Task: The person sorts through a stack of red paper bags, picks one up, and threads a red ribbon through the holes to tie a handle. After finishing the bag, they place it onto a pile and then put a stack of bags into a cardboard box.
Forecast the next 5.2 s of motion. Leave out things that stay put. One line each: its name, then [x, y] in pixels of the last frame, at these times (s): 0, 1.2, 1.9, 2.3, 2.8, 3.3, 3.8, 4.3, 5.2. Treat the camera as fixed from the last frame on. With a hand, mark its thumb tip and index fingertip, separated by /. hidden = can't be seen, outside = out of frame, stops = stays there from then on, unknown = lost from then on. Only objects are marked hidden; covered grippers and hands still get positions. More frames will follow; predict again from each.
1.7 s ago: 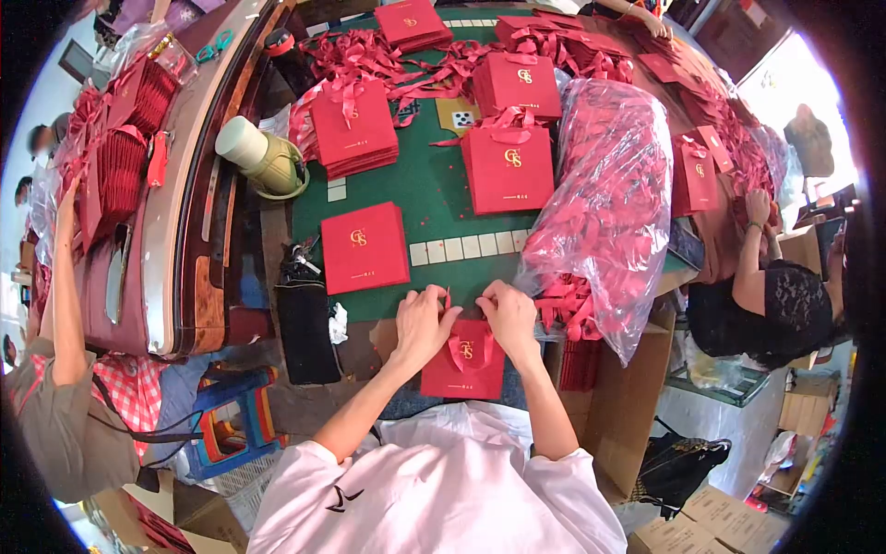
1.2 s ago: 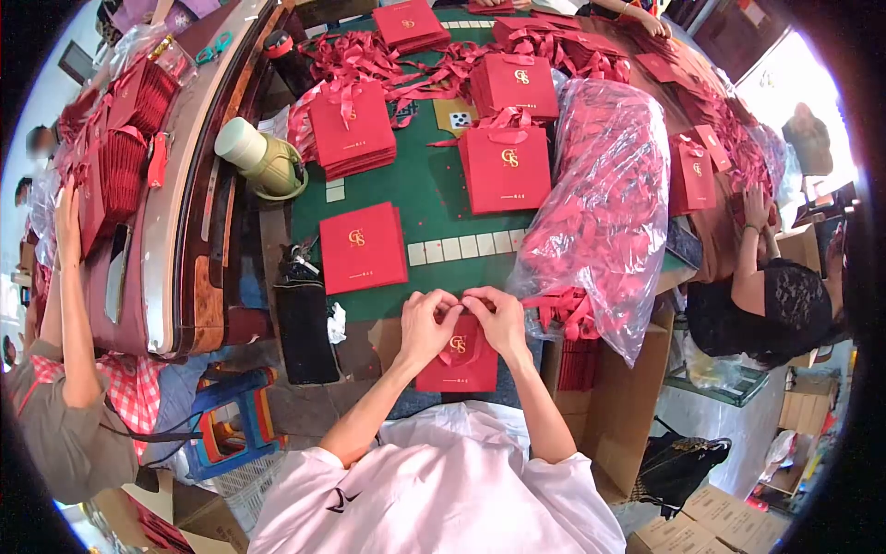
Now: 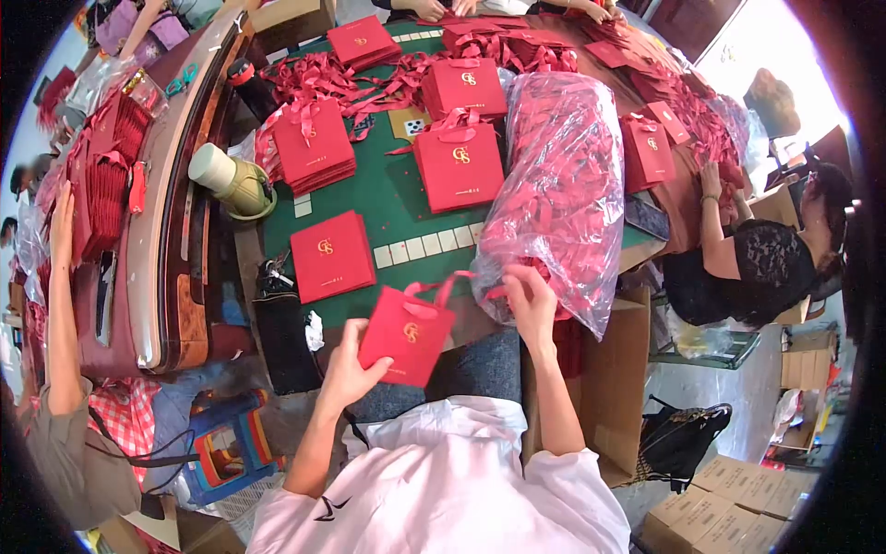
red paper gift bag with gold logo: [406, 337] [437, 348] [434, 342] [434, 339] [435, 341] [435, 347] [430, 347] [430, 347] [426, 330]
red ribbon: [509, 287] [500, 327] [505, 327] [505, 325] [504, 327] [455, 323] [454, 330] [466, 328] [448, 324]
left hand: [388, 359]/[372, 325] [444, 335]/[440, 308] [438, 325]/[438, 316] [436, 323]/[439, 313] [434, 322]/[436, 315] [442, 329]/[436, 317] [446, 340]/[443, 334] [449, 343]/[451, 340] [450, 340]/[449, 333]
right hand: [512, 278]/[508, 272] [457, 338]/[461, 334] [450, 329]/[459, 332] [447, 329]/[459, 331] [445, 326]/[453, 326] [451, 327]/[455, 323] [458, 325]/[459, 325] [462, 300]/[461, 301] [452, 312]/[460, 320]

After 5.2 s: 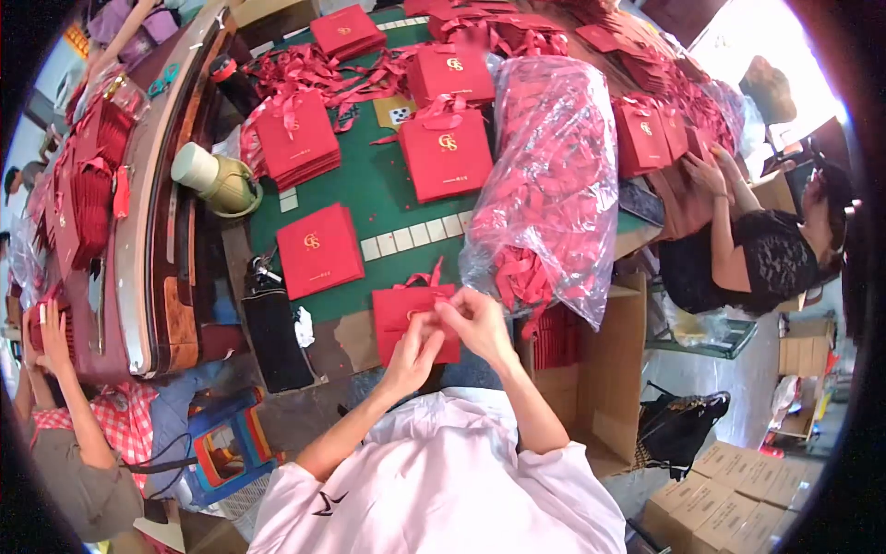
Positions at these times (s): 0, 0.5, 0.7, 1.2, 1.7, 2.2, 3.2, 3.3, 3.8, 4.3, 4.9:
red ribbon: [438, 317] [439, 319] [436, 326] [455, 312] [454, 315] [445, 320] [413, 339] [412, 335] [414, 322] [408, 319] [408, 316]
left hand: [440, 334]/[439, 326] [438, 343]/[434, 334] [422, 345]/[419, 344] [403, 340]/[405, 336] [425, 337]/[423, 327] [446, 348]/[444, 322] [404, 330]/[396, 317] [404, 328]/[400, 318] [397, 305]/[397, 284] [397, 307]/[397, 295] [398, 305]/[395, 298]
right hand: [441, 305]/[450, 312] [438, 294]/[446, 305] [452, 294]/[462, 304] [464, 296]/[471, 294] [468, 336]/[473, 319] [445, 317]/[451, 313] [415, 333]/[414, 323] [416, 330]/[413, 320] [416, 310]/[422, 304] [412, 308]/[420, 308] [407, 313]/[413, 310]

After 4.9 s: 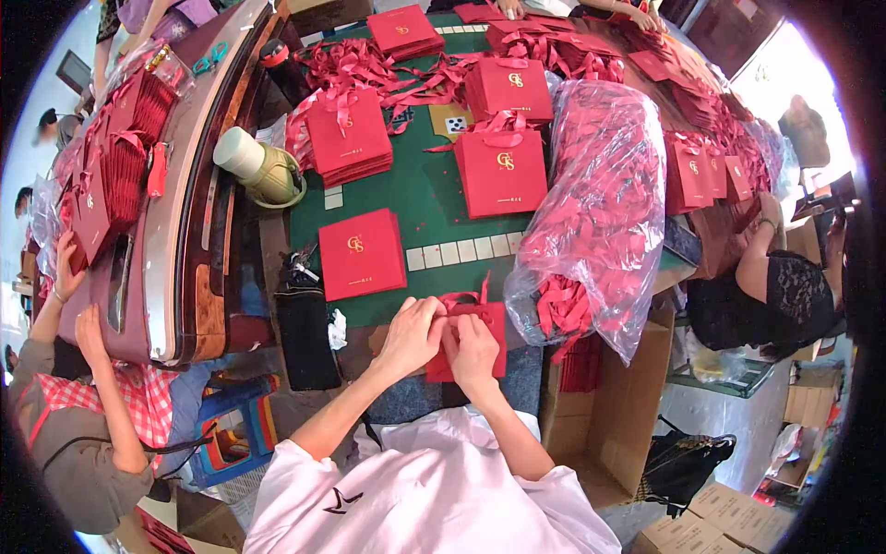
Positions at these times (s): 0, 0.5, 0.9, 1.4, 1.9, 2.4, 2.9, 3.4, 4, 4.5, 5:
red paper gift bag with gold logo: [464, 342] [461, 353] [462, 352] [458, 359] [457, 357] [456, 357] [455, 337] [447, 370] [400, 204] [405, 184] [422, 190]
red ribbon: [448, 332] [453, 361] [457, 367] [459, 357] [459, 352] [460, 351] [468, 343] [482, 319] [390, 165] [417, 154] hidden
left hand: [440, 321]/[438, 313] [448, 336]/[447, 330] [448, 342]/[450, 338] [434, 320]/[431, 311] [448, 307]/[438, 293] [457, 315]/[452, 307] [435, 336]/[422, 304] [431, 384]/[420, 348] [378, 218]/[357, 191] [390, 191]/[368, 165] [508, 360]/[516, 345]
right hand: [448, 329]/[454, 327] [465, 320]/[465, 321] [459, 329]/[459, 327] [488, 283]/[490, 287] [472, 297]/[483, 295] [464, 303]/[465, 299] [488, 289]/[486, 290] [498, 266]/[494, 264] [504, 354]/[501, 345] [531, 384]/[531, 375] [546, 379]/[565, 375]

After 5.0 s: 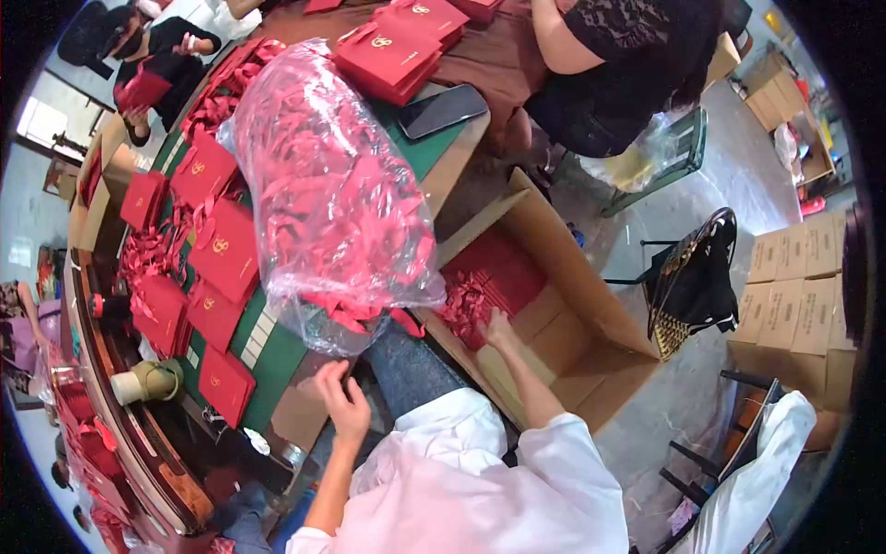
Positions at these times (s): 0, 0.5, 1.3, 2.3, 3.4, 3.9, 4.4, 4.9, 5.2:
bunch of red ribbons: [464, 301] [457, 293] [454, 326] [478, 303] [298, 381] [290, 324] [291, 303] [282, 290] [288, 292]
left hand: [351, 380]/[342, 366] [364, 381]/[349, 360] [368, 380]/[350, 363] [371, 379]/[350, 356] [310, 367]/[304, 355] [300, 369]/[250, 352] [310, 331]/[268, 312] [328, 321]/[290, 293] [316, 315]/[279, 296]
right hand: [475, 326]/[492, 306] [438, 312]/[480, 288] [432, 310]/[452, 302] [474, 311]/[479, 300] [334, 407]/[303, 360] [292, 322]/[279, 294] [296, 336]/[272, 307] [302, 318]/[285, 281] [322, 330]/[311, 294]

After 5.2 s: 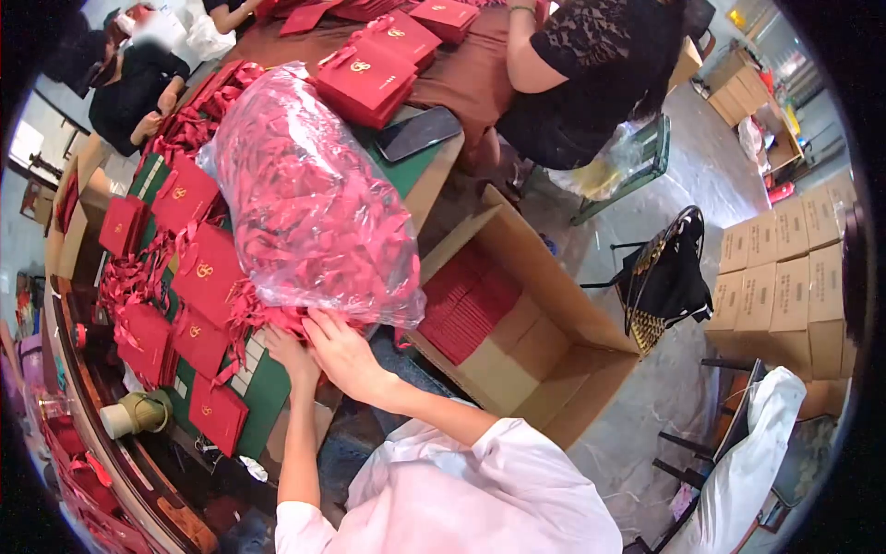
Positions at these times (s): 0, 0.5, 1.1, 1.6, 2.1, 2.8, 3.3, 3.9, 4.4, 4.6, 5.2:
bunch of red ribbons: [277, 316] [306, 335] [316, 363] [326, 367] [327, 374] [320, 363] [292, 330] stops
short red ribbon scrap: hidden hidden hidden hidden hidden [449, 322] [389, 388] [279, 476] [288, 527] outside hidden
left hand: [304, 338]/[266, 321] [298, 362]/[256, 343] [316, 383]/[276, 377] [322, 377]/[280, 370] [320, 382]/[279, 375] [324, 379]/[282, 372] [364, 408]/[334, 384] [274, 476]/[265, 461] [296, 533]/[295, 525] outside/[346, 553] [422, 520]/[420, 520]
right hand: [316, 351]/[304, 316] [374, 353]/[369, 348] [448, 354]/[454, 343] [438, 356]/[442, 361] [440, 314]/[443, 308] [449, 327]/[452, 325] [389, 398]/[390, 390] [223, 346]/[224, 343] [256, 384]/[249, 374] [306, 448]/[304, 447] [326, 501]/[325, 499]

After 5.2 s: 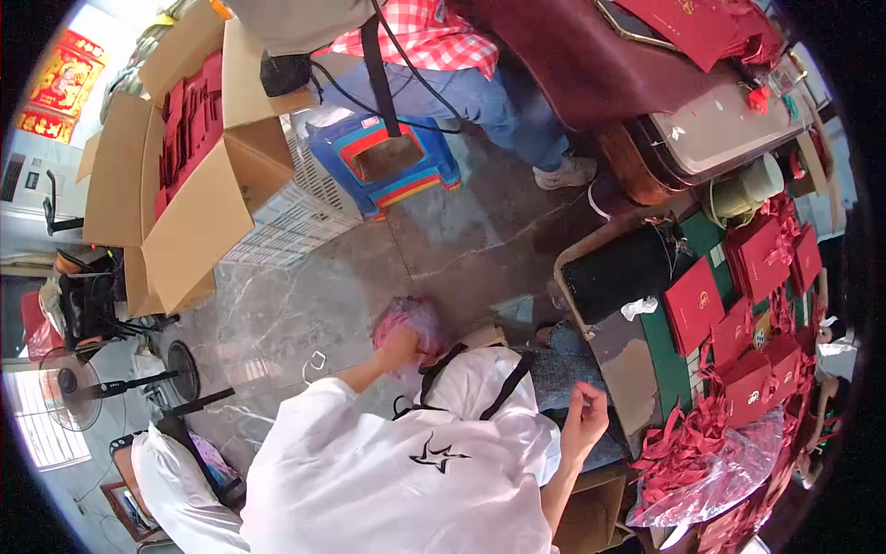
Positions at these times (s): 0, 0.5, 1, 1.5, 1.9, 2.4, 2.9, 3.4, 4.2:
red paper gift bag with gold logo: [694, 306] [694, 306] [694, 306] [694, 306] [692, 307] [640, 384] [636, 390] [634, 404] [639, 409]
left hand: [415, 349]/[414, 344] [416, 346]/[408, 335] [420, 338]/[427, 332] [657, 346]/[683, 339] [665, 329]/[689, 330] [608, 406]/[631, 410] [651, 392]/[676, 375] [654, 400]/[667, 395] [660, 408]/[671, 403]
right hand: [578, 392]/[578, 387] [583, 402]/[584, 397] [611, 430]/[614, 424] [658, 443]/[664, 441] [676, 412]/[684, 411] [671, 440]/[674, 441] [653, 432]/[659, 432] [662, 415]/[664, 417] [663, 417]/[669, 417]

